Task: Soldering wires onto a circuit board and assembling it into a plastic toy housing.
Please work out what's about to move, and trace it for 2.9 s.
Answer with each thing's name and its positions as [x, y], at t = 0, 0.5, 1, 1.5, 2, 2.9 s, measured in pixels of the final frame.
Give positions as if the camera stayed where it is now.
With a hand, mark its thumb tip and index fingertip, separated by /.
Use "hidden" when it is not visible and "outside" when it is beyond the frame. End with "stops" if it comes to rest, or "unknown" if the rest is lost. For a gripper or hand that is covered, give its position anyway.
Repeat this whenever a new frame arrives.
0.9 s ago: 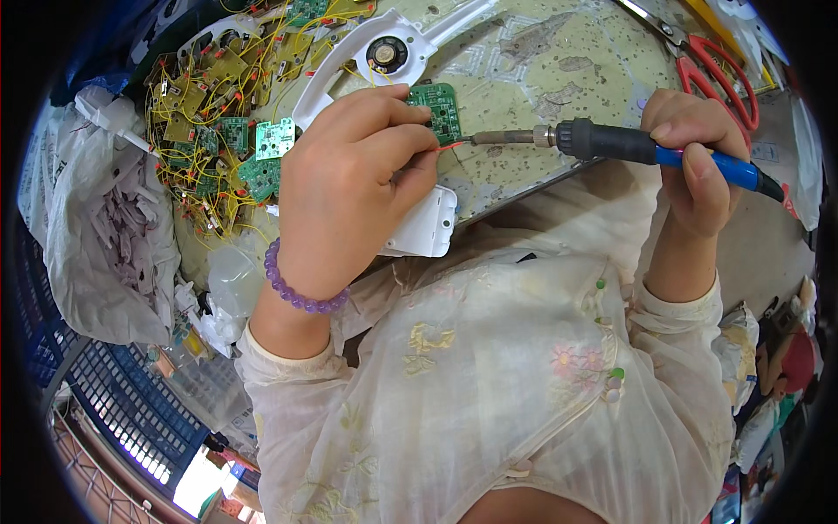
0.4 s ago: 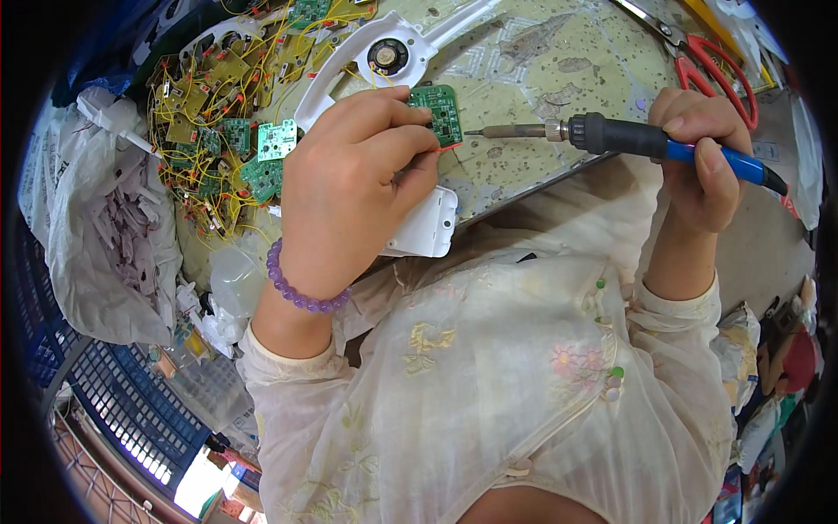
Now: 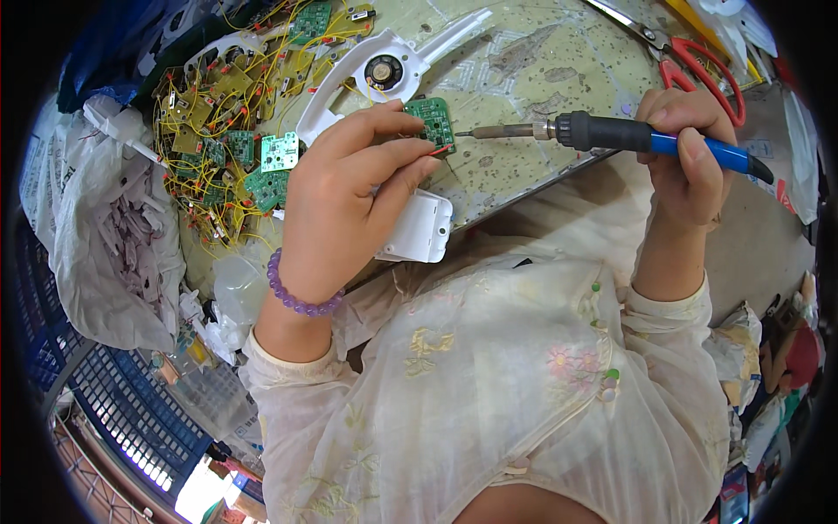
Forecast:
blue and black soldering iron: [610, 134] [609, 133] [609, 139] [603, 146] [597, 147] [596, 151]
right hand: [690, 144]/[661, 118] [687, 140]/[658, 117] [686, 147]/[655, 120] [680, 155]/[651, 128] [666, 154]/[640, 131] [664, 163]/[642, 141]

